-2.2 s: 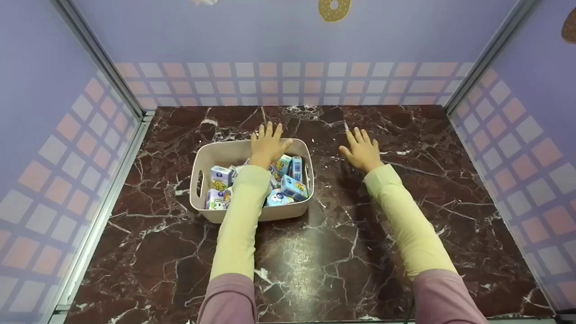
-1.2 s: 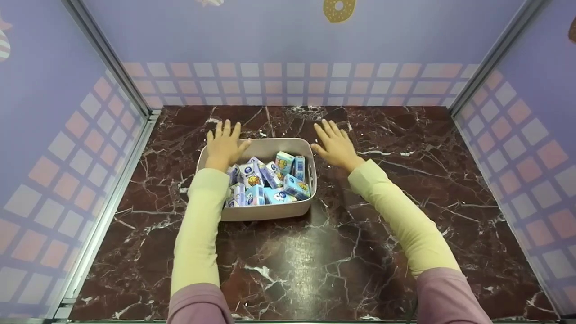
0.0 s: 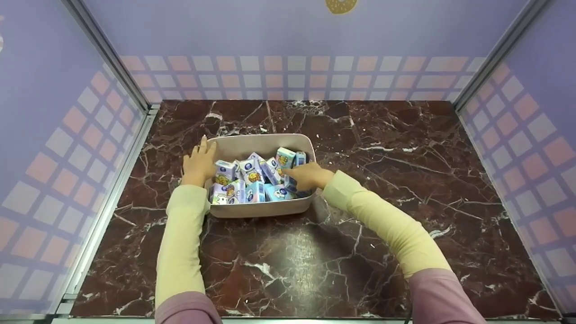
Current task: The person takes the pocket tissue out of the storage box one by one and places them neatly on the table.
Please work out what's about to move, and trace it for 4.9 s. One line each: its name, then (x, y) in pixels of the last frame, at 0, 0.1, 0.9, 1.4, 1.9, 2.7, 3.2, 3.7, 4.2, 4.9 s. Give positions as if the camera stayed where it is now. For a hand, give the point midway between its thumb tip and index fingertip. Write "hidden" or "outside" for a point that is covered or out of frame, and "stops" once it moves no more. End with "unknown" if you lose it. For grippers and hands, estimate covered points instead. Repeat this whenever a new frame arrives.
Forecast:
blue tissue pack with yellow cartoon: (292, 182) (293, 181) (294, 182) (290, 154) (330, 134) (340, 166) stops
right hand: (287, 176) (288, 177) (290, 181) (284, 147) (325, 125) (341, 156) (344, 151) (312, 131) (284, 153) (289, 162)

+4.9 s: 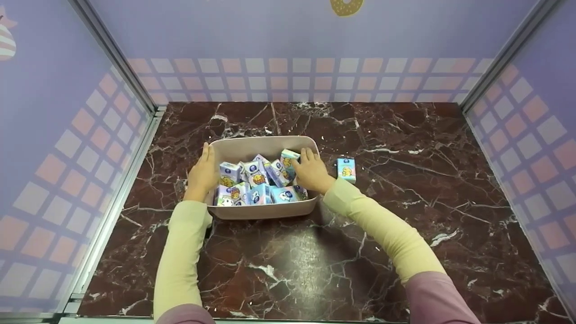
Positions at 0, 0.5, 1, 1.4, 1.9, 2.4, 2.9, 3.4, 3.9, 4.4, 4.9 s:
blue tissue pack with yellow and navy cartoon: hidden hidden hidden hidden (295, 168) (301, 156) (327, 144) (352, 150) (368, 164) (365, 172) (365, 173)
right hand: (294, 164) (293, 167) (294, 166) (295, 161) (292, 154) (301, 140) (330, 130) (355, 136) (369, 150) (368, 156) (364, 164)

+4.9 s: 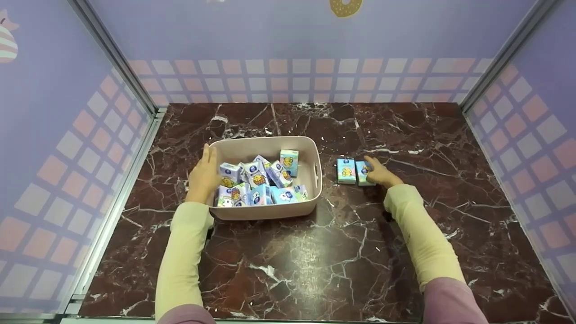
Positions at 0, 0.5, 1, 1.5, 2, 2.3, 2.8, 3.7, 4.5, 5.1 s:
right hand: (364, 164) (360, 165) (360, 166) (354, 158) (333, 148) (318, 148) (292, 163) (279, 184) (284, 192) (279, 190)

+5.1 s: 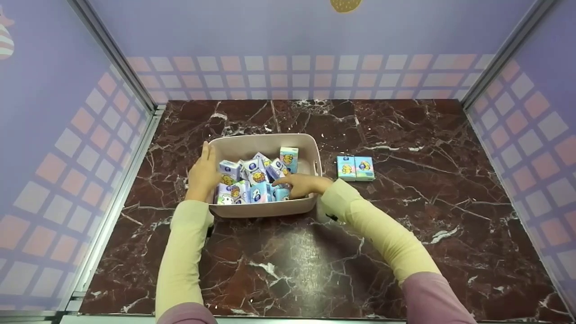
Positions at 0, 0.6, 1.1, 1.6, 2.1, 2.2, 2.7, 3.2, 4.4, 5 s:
blue tissue pack with white cartoon: (281, 192) (283, 177) (307, 147) (343, 139) (372, 149) (376, 151) (382, 163) (382, 167) stops
right hand: (279, 188) (277, 164) (305, 133) (346, 126) (376, 138) (380, 141) (388, 153) (387, 159) (380, 142) (329, 136)

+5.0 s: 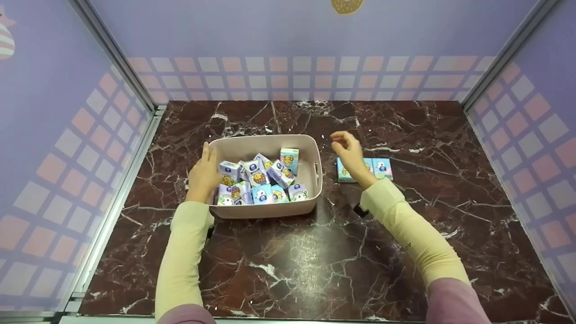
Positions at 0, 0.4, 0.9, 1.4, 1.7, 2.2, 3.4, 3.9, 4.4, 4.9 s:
purple tissue pack with white cartoon: (298, 193) (298, 193) (298, 193) (298, 193) (298, 194) (298, 194) (289, 185) (315, 156) (361, 152) (390, 161)
right hand: (330, 138) (304, 154) (286, 172) (287, 180) (289, 183) (290, 182) (282, 166) (309, 136) (356, 133) (387, 143)

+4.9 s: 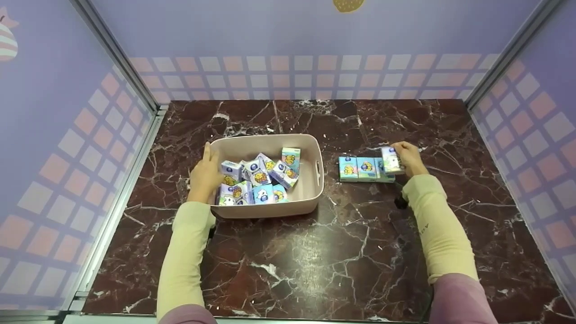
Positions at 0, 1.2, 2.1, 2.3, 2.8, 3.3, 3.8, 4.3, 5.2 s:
purple tissue pack with white cartoon: (392, 160) (408, 177) (404, 170) stops
right hand: (389, 142) (407, 163) (402, 172) (402, 172) (405, 150) (349, 139) (310, 154) (288, 165) (281, 166)

